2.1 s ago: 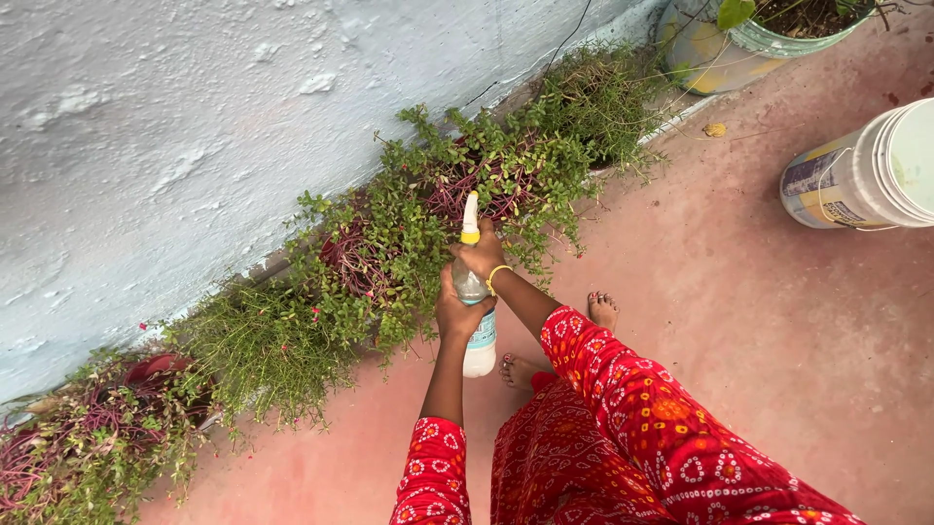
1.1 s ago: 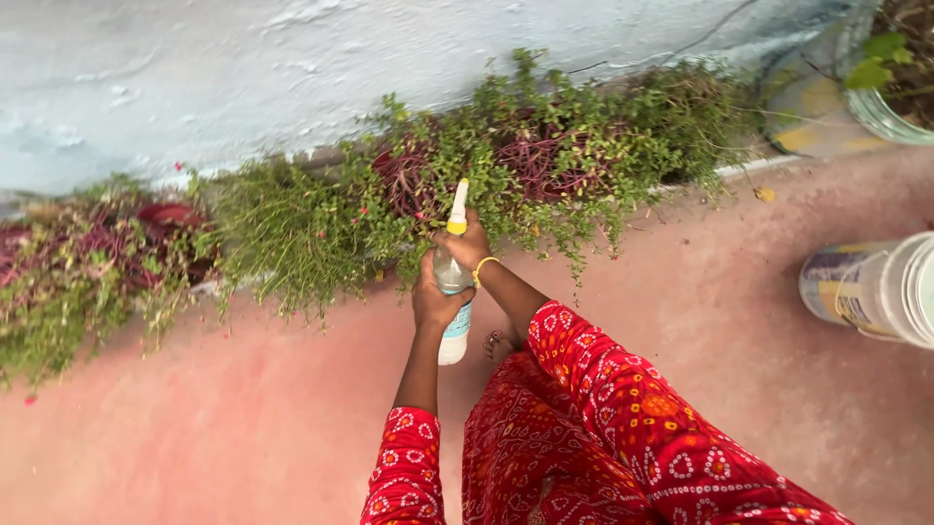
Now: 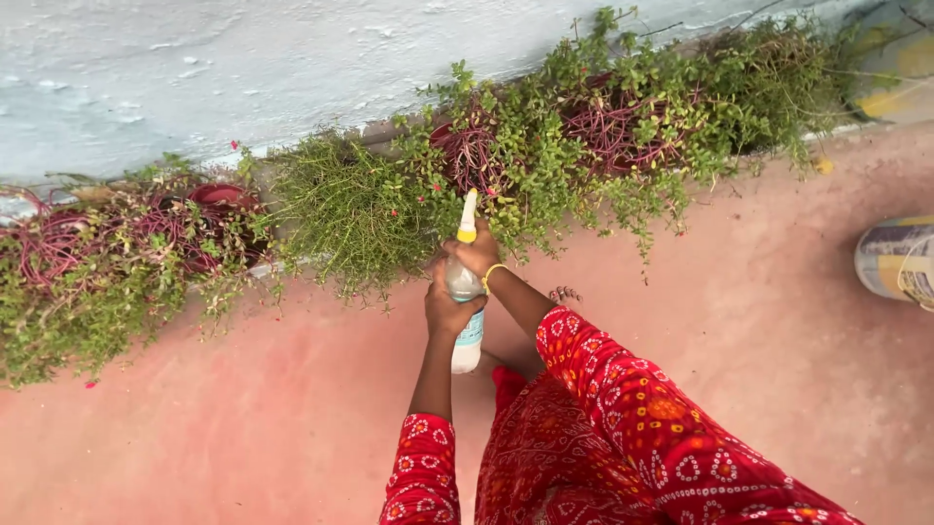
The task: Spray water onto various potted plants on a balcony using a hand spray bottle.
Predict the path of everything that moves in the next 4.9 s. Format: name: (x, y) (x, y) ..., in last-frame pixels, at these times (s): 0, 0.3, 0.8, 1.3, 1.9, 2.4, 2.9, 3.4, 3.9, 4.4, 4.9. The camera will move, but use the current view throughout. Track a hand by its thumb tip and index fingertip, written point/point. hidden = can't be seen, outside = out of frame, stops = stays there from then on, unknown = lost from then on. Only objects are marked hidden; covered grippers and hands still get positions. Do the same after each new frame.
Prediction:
clear spray bottle with white and yellow nozzle: (466, 283) (458, 281) (455, 285) (452, 286) (451, 283) (454, 283) (453, 285) (419, 294) (355, 330) (315, 346) (317, 347)
left hand: (485, 301)/(444, 258) (477, 300)/(441, 254) (473, 303)/(440, 257) (471, 305)/(436, 258) (469, 303)/(434, 254) (471, 305)/(440, 255) (470, 308)/(435, 254) (439, 312)/(398, 271) (370, 348)/(331, 306) (326, 370)/(291, 327) (327, 368)/(291, 323)
right hand: (446, 242)/(465, 223) (444, 240)/(465, 224) (441, 241)/(464, 225) (440, 243)/(462, 225) (437, 238)/(461, 219) (442, 239)/(466, 220) (442, 238)/(465, 228) (394, 254)/(415, 230) (334, 289)/(357, 265) (299, 303)/(327, 285) (302, 303)/(330, 287)

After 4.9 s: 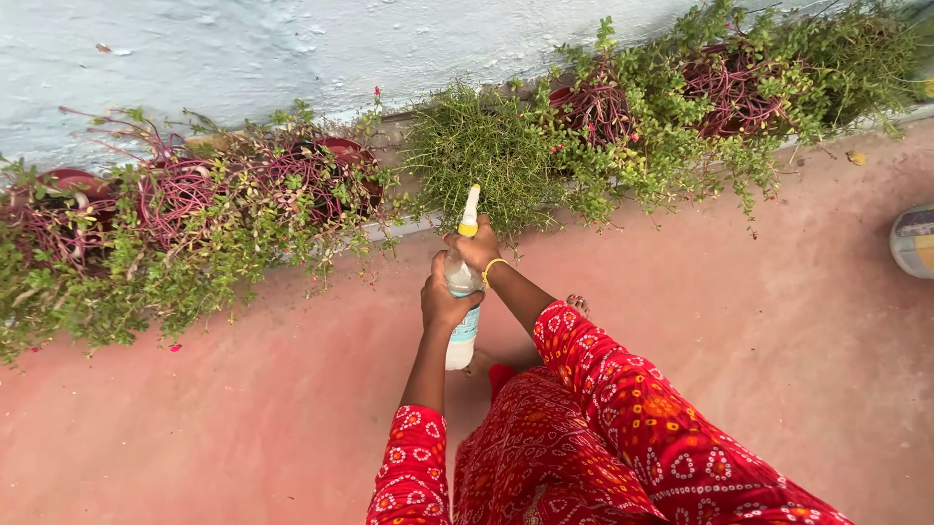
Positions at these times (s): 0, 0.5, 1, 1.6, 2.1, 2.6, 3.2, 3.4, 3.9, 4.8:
clear spray bottle with white and yellow nozzle: (463, 279) (460, 276) (457, 280) (473, 275) (482, 266) (416, 262) (300, 294) (285, 299) stops
left hand: (482, 294)/(444, 250) (480, 293)/(440, 252) (478, 295)/(438, 254) (491, 293)/(453, 244) (501, 281)/(462, 236) (437, 275)/(389, 240) (317, 309)/(270, 270) (302, 315)/(258, 275) (298, 312)/(259, 273) (305, 309)/(264, 270)
right hand: (445, 236)/(467, 224) (438, 236)/(459, 219) (434, 238)/(456, 220) (457, 231)/(479, 217) (465, 220)/(485, 208) (389, 226)/(409, 202) (277, 256)/(298, 233) (259, 263)/(284, 242) (258, 258)/(286, 241) (264, 256)/(293, 234)

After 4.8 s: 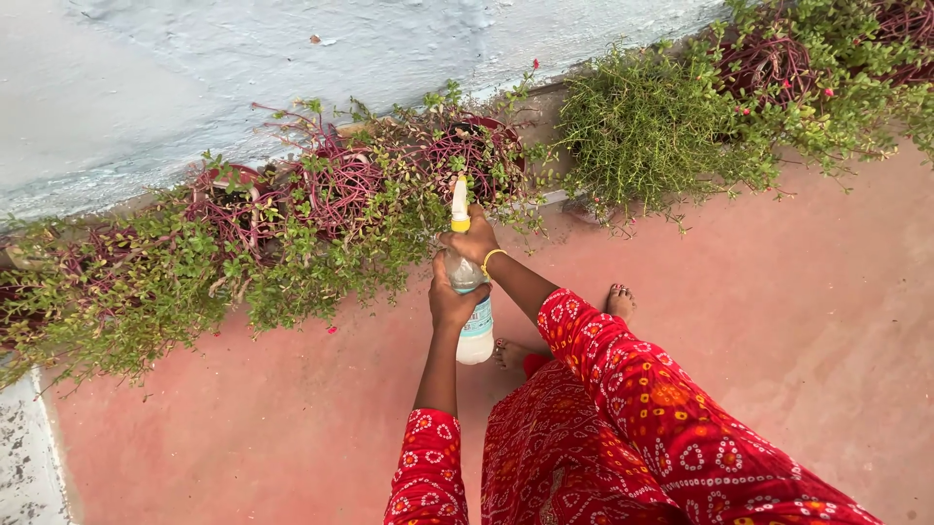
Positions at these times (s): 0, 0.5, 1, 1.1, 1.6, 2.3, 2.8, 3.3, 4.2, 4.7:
clear spray bottle with white and yellow nozzle: (467, 273) (467, 277) (468, 289) (470, 290) (442, 298) (356, 311) (342, 315) (340, 311) (350, 307) (274, 331)
left hand: (488, 287)/(443, 250) (488, 292)/(444, 253) (489, 305)/(447, 266) (490, 306)/(448, 268) (464, 306)/(421, 282) (375, 322)/(333, 293) (358, 328)/(318, 295) (355, 323)/(313, 291) (362, 317)/(321, 286) (286, 344)/(243, 313)
right hand: (441, 236)/(461, 213) (442, 240)/(464, 216) (442, 252)/(462, 227) (443, 255)/(463, 229) (408, 276)/(419, 242) (338, 288)/(353, 263) (326, 283)/(342, 267) (322, 276)/(338, 259) (330, 271)/(347, 252) (252, 296)/(273, 275)

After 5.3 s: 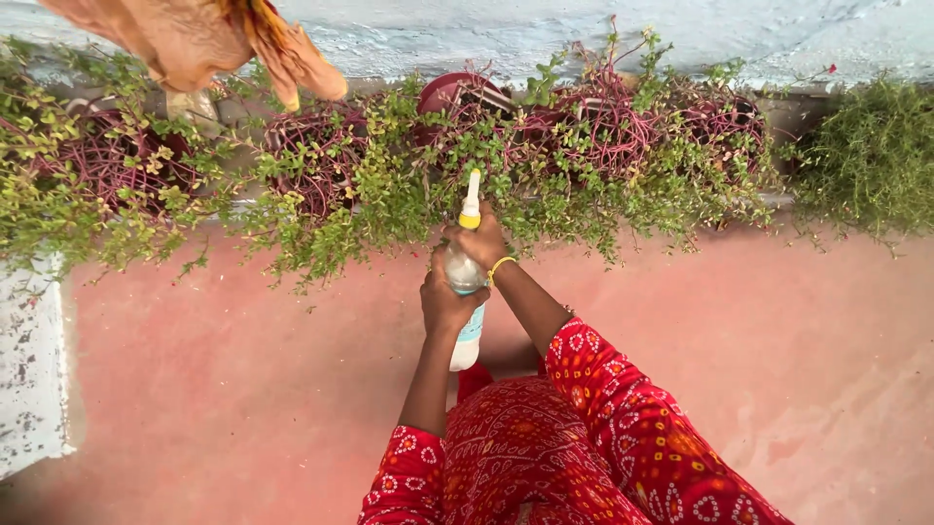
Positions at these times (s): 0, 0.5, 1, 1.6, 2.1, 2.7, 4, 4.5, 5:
clear spray bottle with white and yellow nozzle: (466, 274) (465, 273) (461, 275) (471, 264) (478, 259) (433, 269) (284, 309) (285, 303) (283, 300)
left hand: (489, 293)/(445, 245) (484, 293)/(443, 242) (481, 297)/(443, 243) (492, 282)/(451, 232) (499, 274)/(459, 226) (450, 288)/(411, 239) (297, 328)/(255, 280) (298, 323)/(255, 274) (295, 322)/(251, 273)
right hand: (445, 228)/(466, 213) (443, 227)/(463, 206) (444, 225)/(466, 204) (449, 217)/(471, 200) (453, 212)/(473, 197) (410, 224)/(435, 206) (262, 260)/(288, 242) (267, 255)/(298, 233) (267, 254)/(294, 233)

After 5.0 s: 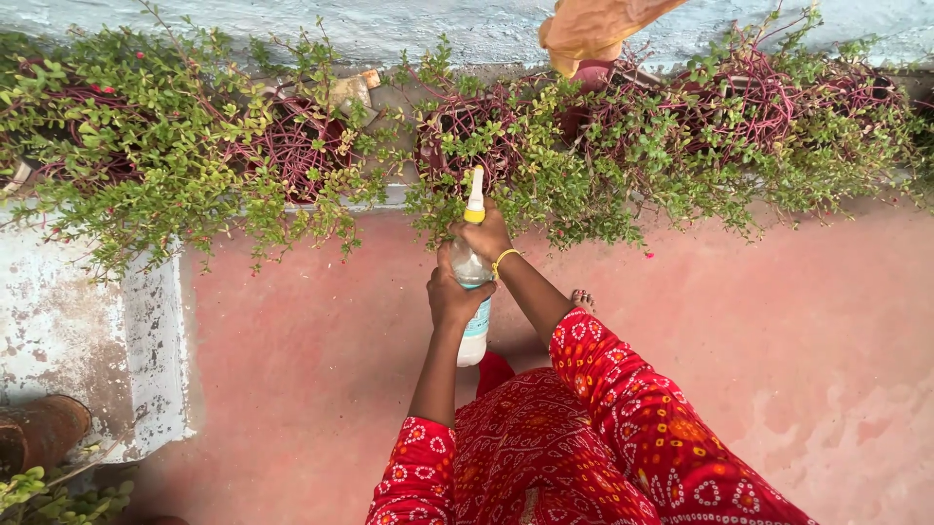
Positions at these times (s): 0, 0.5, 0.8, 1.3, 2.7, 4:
clear spray bottle with white and yellow nozzle: (471, 268) (471, 266) (472, 260) (429, 249) (261, 286) (259, 280)
left hand: (494, 287)/(449, 242) (491, 284)/(448, 238) (493, 278)/(453, 233) (450, 264)/(404, 223) (274, 305)/(223, 259) (270, 302)/(223, 253)
right hand: (451, 226)/(469, 206) (448, 221)/(468, 201) (453, 218)/(471, 202) (405, 210)/(423, 191) (242, 244)/(262, 221) (244, 238)/(264, 215)

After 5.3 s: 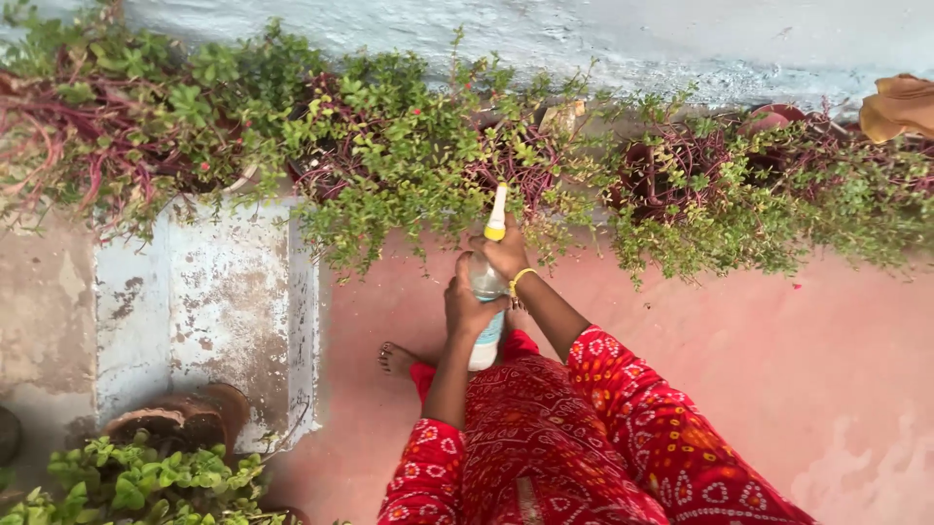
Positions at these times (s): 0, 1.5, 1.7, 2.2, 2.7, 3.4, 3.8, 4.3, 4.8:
clear spray bottle with white and yellow nozzle: (487, 279) (341, 293) (340, 292) (340, 291) (336, 293) (217, 297) (179, 267) (146, 274) (109, 309)
left hand: (507, 300)/(469, 251) (358, 310)/(310, 269) (359, 310)/(309, 268) (359, 308)/(310, 266) (353, 312)/(302, 269) (244, 308)/(173, 284) (205, 277)/(129, 255) (171, 278)/(88, 263) (137, 313)/(60, 300)
right hand: (473, 239)/(491, 223) (318, 253)/(339, 232) (315, 255)/(336, 230) (316, 251)/(337, 227) (315, 252)/(335, 231) (174, 270)/(186, 238) (135, 239)/(145, 205) (98, 248)/(103, 210) (50, 290)/(63, 247)

